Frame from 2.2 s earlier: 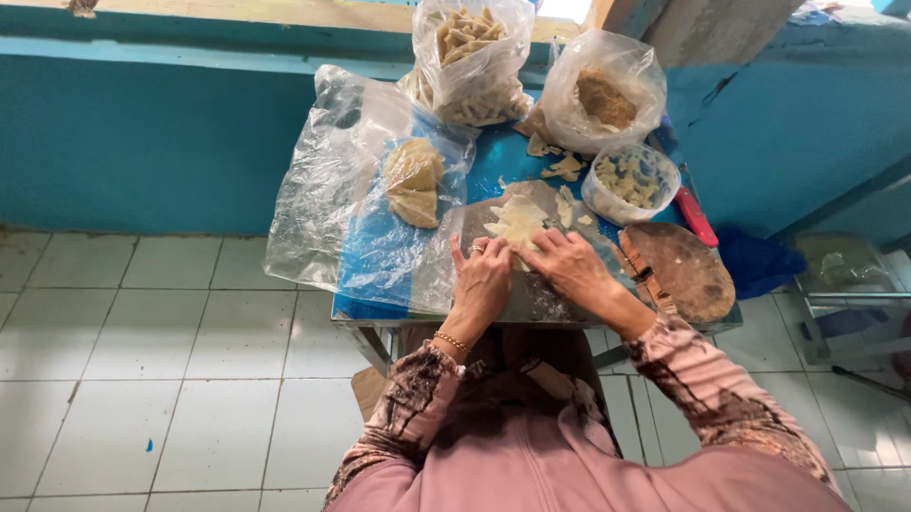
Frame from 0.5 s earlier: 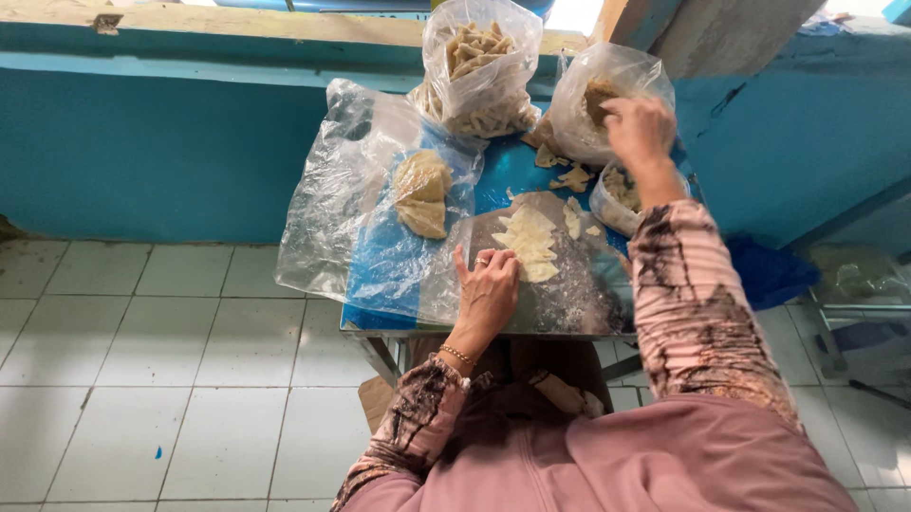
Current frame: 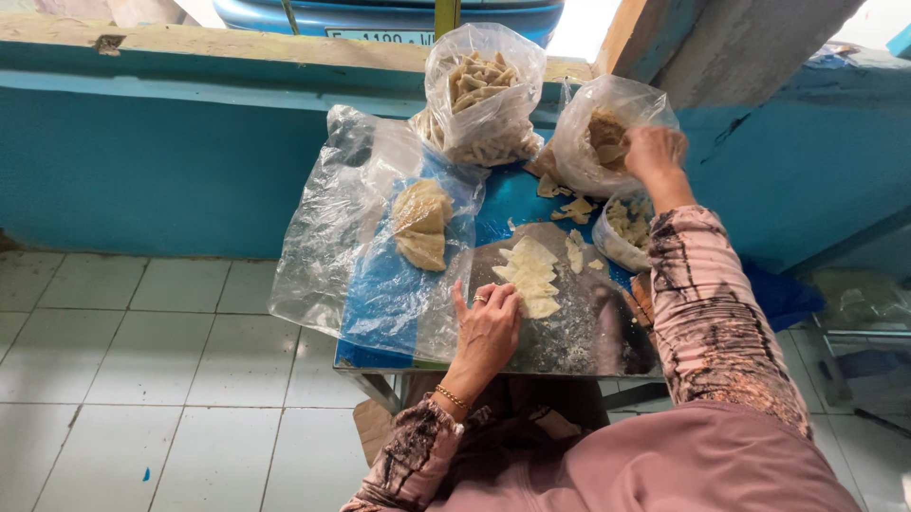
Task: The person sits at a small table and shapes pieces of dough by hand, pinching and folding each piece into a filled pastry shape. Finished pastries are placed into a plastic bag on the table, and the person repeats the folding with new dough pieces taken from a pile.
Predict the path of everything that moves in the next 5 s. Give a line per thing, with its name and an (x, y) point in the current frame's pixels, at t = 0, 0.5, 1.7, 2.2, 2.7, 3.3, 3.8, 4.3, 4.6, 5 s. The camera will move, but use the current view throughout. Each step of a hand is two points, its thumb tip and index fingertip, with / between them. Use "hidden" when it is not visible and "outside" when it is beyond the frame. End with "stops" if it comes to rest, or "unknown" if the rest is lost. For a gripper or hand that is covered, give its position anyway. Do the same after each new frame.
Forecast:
small cream plastic spoon: hidden (642, 155) (600, 211) (549, 289) (556, 282) (589, 224) (620, 171) stops
left hand: (517, 310)/(517, 301) (514, 309)/(516, 292) (504, 294)/(508, 285) (512, 308)/(525, 294) (505, 302)/(510, 290) (509, 304)/(500, 299) (514, 298)/(510, 298) (515, 299)/(514, 294) (516, 300)/(514, 297) (522, 310)/(523, 301)
right hand: (632, 142)/(618, 136) (667, 154)/(659, 153) (638, 214)/(630, 209) (576, 287)/(567, 281) (588, 276)/(579, 271) (624, 153)/(632, 136) (544, 303)/(551, 298) (544, 302)/(557, 299) (545, 298)/(556, 295) (548, 304)/(539, 289)

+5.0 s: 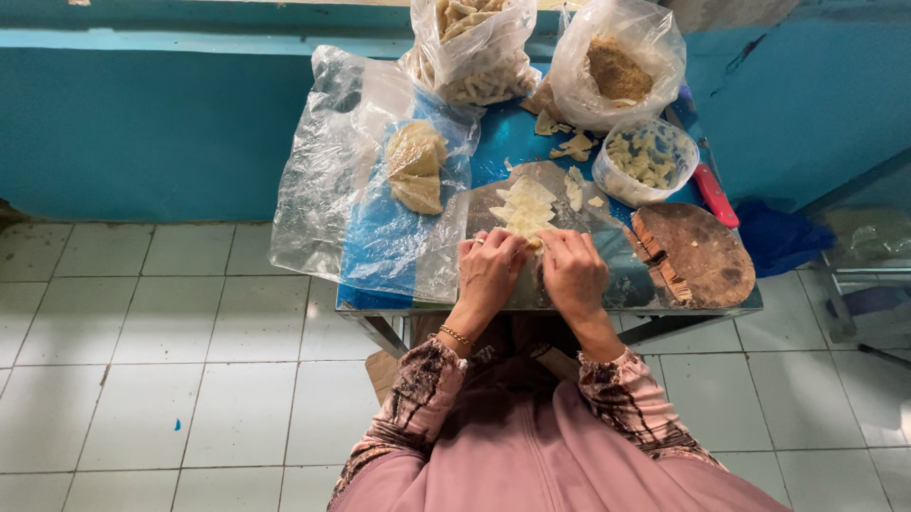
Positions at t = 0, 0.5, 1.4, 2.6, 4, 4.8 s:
thin triangular pastry wrapper: (532, 243) (524, 242) (526, 260) (537, 266) (538, 253) hidden
left hand: (522, 254)/(523, 245) (518, 244)/(522, 243) (522, 280)/(521, 276) (528, 271)/(529, 272) (531, 245)/(525, 253) (516, 244)/(506, 239)
right hand: (548, 247)/(539, 232) (531, 251)/(533, 238) (536, 277)/(535, 269) (542, 262)/(559, 267) (542, 263)/(540, 248) (543, 224)/(559, 220)

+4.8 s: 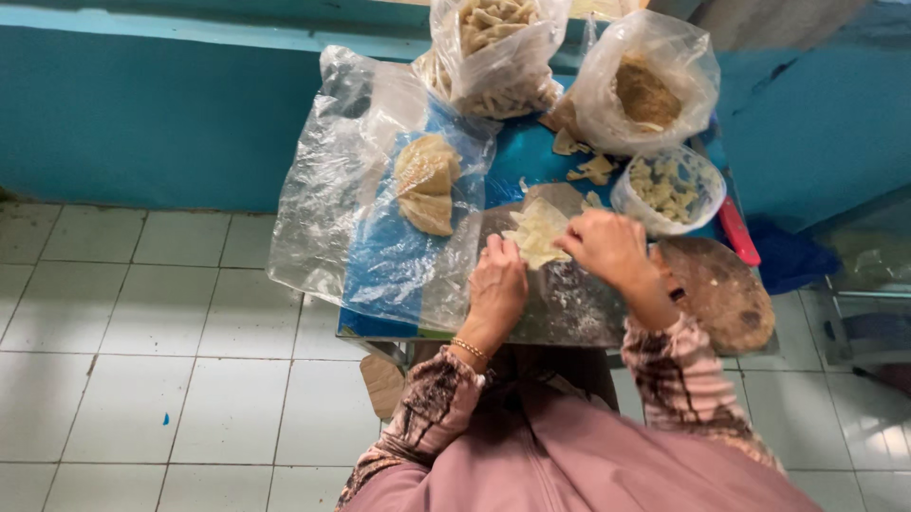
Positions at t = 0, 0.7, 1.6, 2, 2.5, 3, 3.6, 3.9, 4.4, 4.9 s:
small cream plastic spoon: (648, 127) (648, 127) (648, 127) (648, 127) (648, 127) (646, 117) (644, 108) (670, 108) (565, 256) (560, 273)
thin triangular pastry wrapper: (541, 249) (538, 264) (543, 276) stops
left hand: (524, 262)/(515, 256) (521, 267)/(512, 251) (525, 295)/(530, 282) (527, 299)/(531, 283) (529, 301)/(531, 286) (526, 307)/(526, 294) (524, 309)/(526, 296) (524, 300)/(525, 290) (517, 266)/(523, 253) (526, 284)/(535, 272)
right hand: (554, 243)/(570, 239) (551, 263)/(555, 256) (653, 224)/(641, 211) (574, 267)/(552, 252) (572, 278)/(541, 259) (648, 108)/(661, 111) (669, 97)/(664, 95) (700, 109)/(693, 112) (600, 252)/(597, 245) (595, 285)/(588, 273)

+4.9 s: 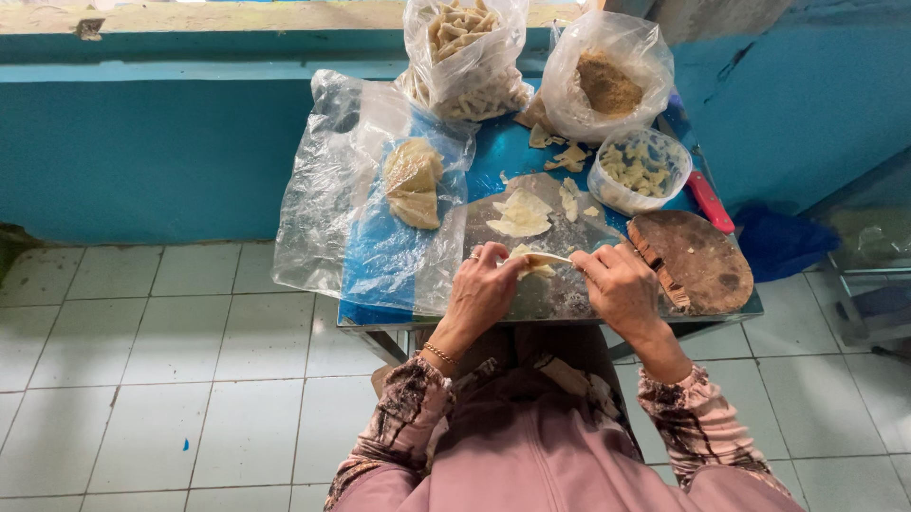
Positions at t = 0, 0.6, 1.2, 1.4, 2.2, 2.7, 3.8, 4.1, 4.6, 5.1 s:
small cream plastic spoon: (545, 256) (617, 149) (620, 108) stops
left hand: (517, 274)/(525, 261) (505, 276)/(500, 268) (513, 271)/(504, 269) (513, 267)/(507, 265) (522, 278)/(523, 268) (516, 279)/(519, 278) (519, 269)/(516, 268) (526, 279)/(523, 277) (523, 266)/(521, 267) (521, 272)/(517, 265)
right hand: (582, 267)/(574, 257) (659, 155)/(652, 156) (551, 279)/(561, 273) (545, 271)/(554, 267) (533, 284)/(529, 261) (530, 283)/(536, 279) (526, 290)/(529, 280) (532, 273)/(533, 268) (532, 274)/(534, 269) (530, 273)/(532, 261)

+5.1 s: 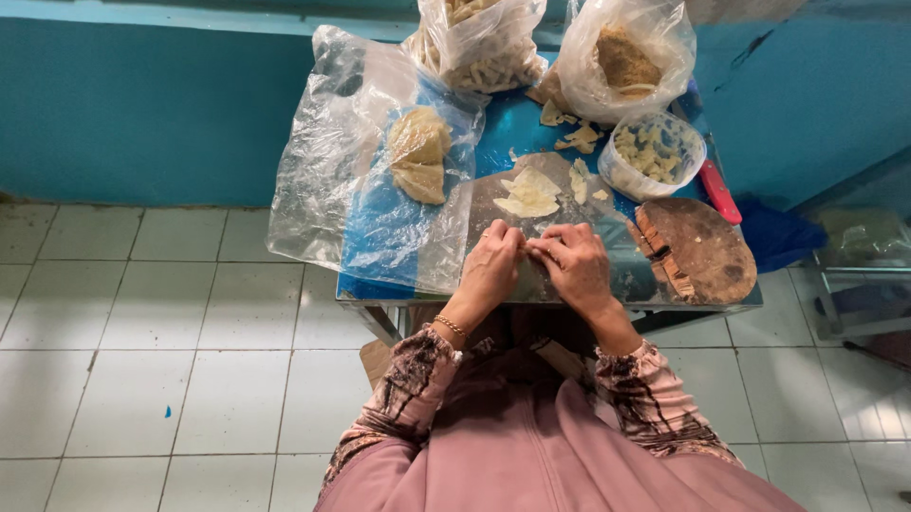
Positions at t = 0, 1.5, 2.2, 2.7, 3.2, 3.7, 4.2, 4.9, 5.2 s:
small cream plastic spoon: (635, 90) (635, 90) (635, 90) (635, 90) (635, 90) (635, 90) (639, 89) (626, 88) (656, 87)
thin triangular pastry wrapper: hidden (532, 191) (550, 241) stops
left hand: (521, 253)/(518, 246) (515, 199)/(506, 193) (527, 250)/(528, 235) (529, 252)/(529, 248) (528, 252)/(528, 246) (523, 258)/(528, 251) (523, 263)/(528, 256) (525, 271)/(529, 262) (527, 260)/(530, 251)
right hand: (532, 254)/(534, 242) (538, 208)/(552, 200) (618, 170)/(628, 163) (622, 188)/(638, 177) (568, 232)/(545, 216) (581, 223)/(558, 216) (651, 101)/(647, 98) (638, 80)/(634, 76) (689, 86)/(685, 92)

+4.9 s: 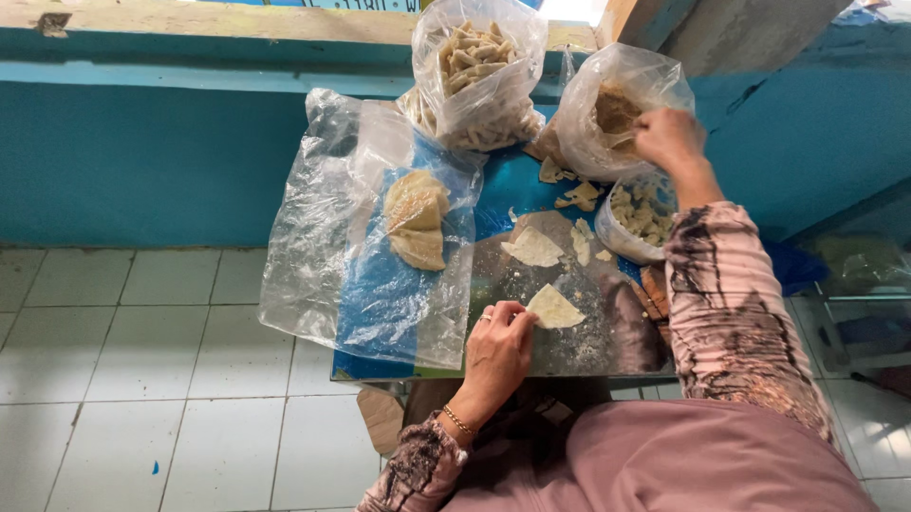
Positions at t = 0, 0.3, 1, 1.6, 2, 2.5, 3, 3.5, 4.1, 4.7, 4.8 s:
small cream plastic spoon: (623, 137) (653, 136) (565, 291) (576, 291) (648, 148) (632, 146) stops
thin triangular pastry wrapper: (554, 307) (554, 307) (554, 307) (554, 307) (554, 307) (554, 307) (551, 300) (550, 294) (546, 289) (547, 300) (551, 305)
left hand: (528, 330)/(532, 321) (530, 319)/(533, 310) (527, 307)/(545, 292) (533, 315)/(552, 300) (519, 309)/(516, 295) (530, 305)/(520, 299) (535, 305)/(533, 290) (533, 302)/(533, 299) (532, 288)/(530, 283) (535, 294)/(534, 296) (535, 291)/(533, 291)
right hand: (635, 127)/(630, 122) (686, 134)/(682, 139) (596, 286)/(593, 280) (612, 287)/(608, 282) (684, 159)/(676, 158) (584, 295)/(591, 292) (558, 305)/(567, 295) (548, 314)/(546, 296) (548, 293)/(546, 286) (549, 300)/(556, 295) (554, 304)/(552, 297)

